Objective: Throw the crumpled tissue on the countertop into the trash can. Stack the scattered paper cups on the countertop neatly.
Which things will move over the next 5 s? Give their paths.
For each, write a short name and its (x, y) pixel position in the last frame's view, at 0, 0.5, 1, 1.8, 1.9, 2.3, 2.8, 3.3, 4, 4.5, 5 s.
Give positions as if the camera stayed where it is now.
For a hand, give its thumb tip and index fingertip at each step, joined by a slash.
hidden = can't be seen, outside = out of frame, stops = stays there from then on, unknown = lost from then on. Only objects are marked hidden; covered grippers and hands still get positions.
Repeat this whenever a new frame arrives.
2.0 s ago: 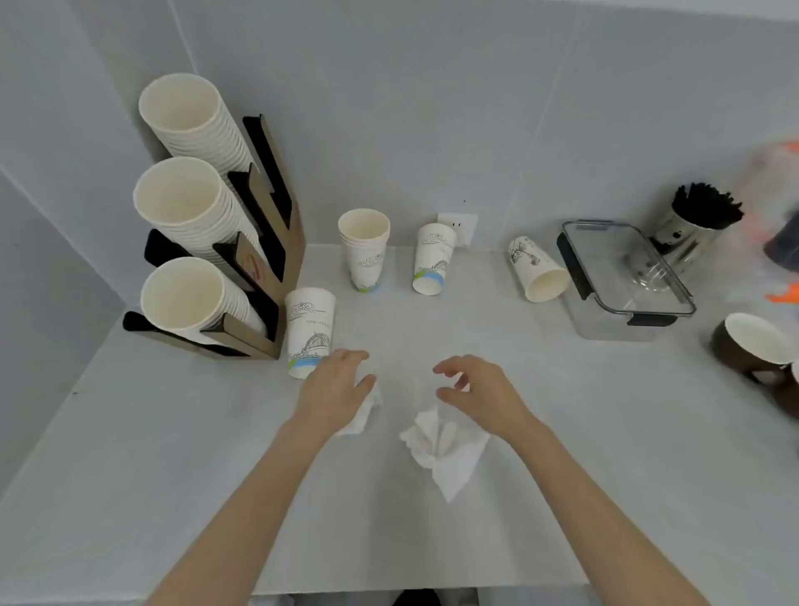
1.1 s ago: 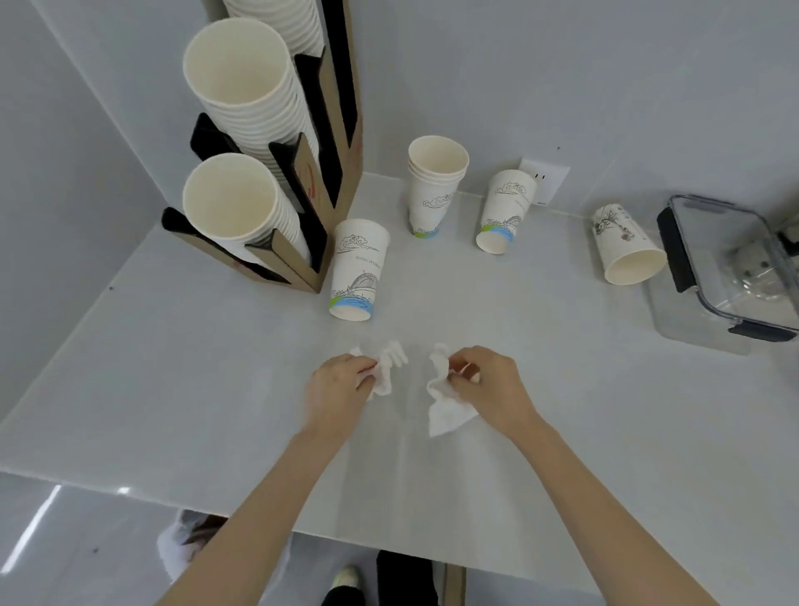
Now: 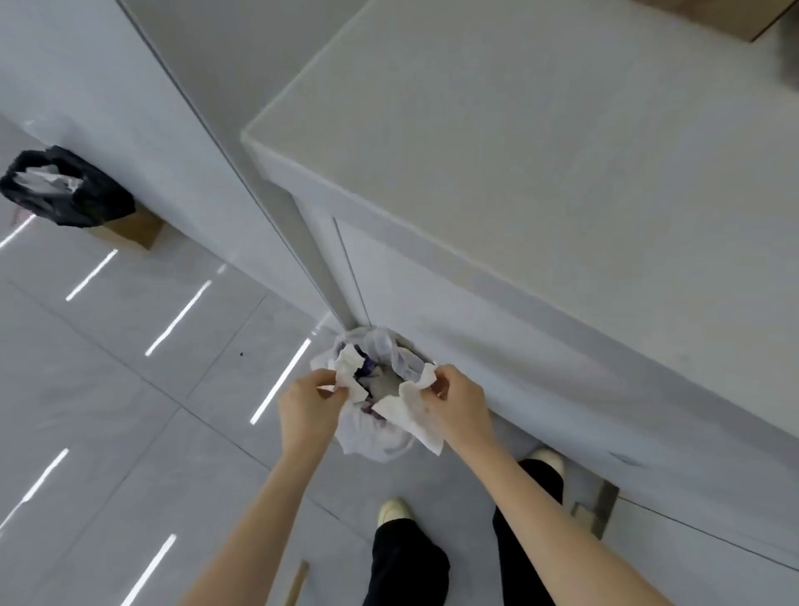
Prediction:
small crumpled white tissue: (348, 372) (363, 389) hidden hidden hidden hidden hidden hidden hidden hidden hidden
large crumpled white tissue: (411, 407) (391, 404) hidden hidden hidden hidden hidden hidden hidden hidden hidden
left hand: (343, 387)/(347, 381) (362, 403)/(351, 380) (371, 369)/(373, 340) unknown
right hand: (414, 385)/(424, 389) (404, 406)/(403, 384) (378, 371)/(377, 348) unknown

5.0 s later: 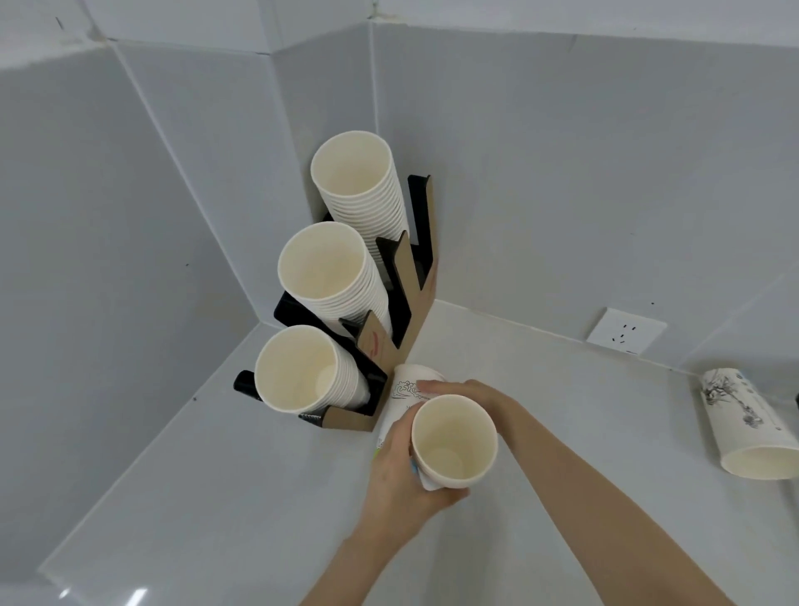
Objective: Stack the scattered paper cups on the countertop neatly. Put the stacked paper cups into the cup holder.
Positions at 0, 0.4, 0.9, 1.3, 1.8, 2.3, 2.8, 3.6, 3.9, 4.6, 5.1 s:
short stack of paper cups: (439, 475) (440, 471) (493, 438) (555, 441) (650, 453) (661, 459) (662, 460) (657, 469) (643, 474) (570, 427) (356, 337)
white paper cup with bridge print: (403, 400) (431, 372) (541, 357) (570, 406) (676, 421) (692, 426) (693, 426) (682, 446) hidden hidden hidden
white paper cup with dark drawing: (748, 424) (748, 424) (748, 424) (748, 424) (737, 418) (725, 417) (724, 420) (759, 387) (673, 431) (576, 378) (366, 262)
left hand: (471, 488)/(441, 405) (476, 484)/(438, 401) (522, 468)/(491, 386) (597, 475)/(559, 385) (703, 485)/(671, 392) (723, 484)/(684, 393) (720, 482)/(688, 393) (703, 508)/(681, 415) (692, 511)/(668, 420) (617, 469)/(578, 371) (381, 383)/(289, 230)
right hand: (417, 387)/(434, 406) (437, 368)/(443, 384) (557, 371)/(575, 320) (598, 471)/(619, 385) (736, 452)/outside (730, 475)/(791, 454) (767, 493)/(763, 459) outside (769, 413)/(745, 403) (661, 390)/(620, 384) (436, 268)/(398, 271)

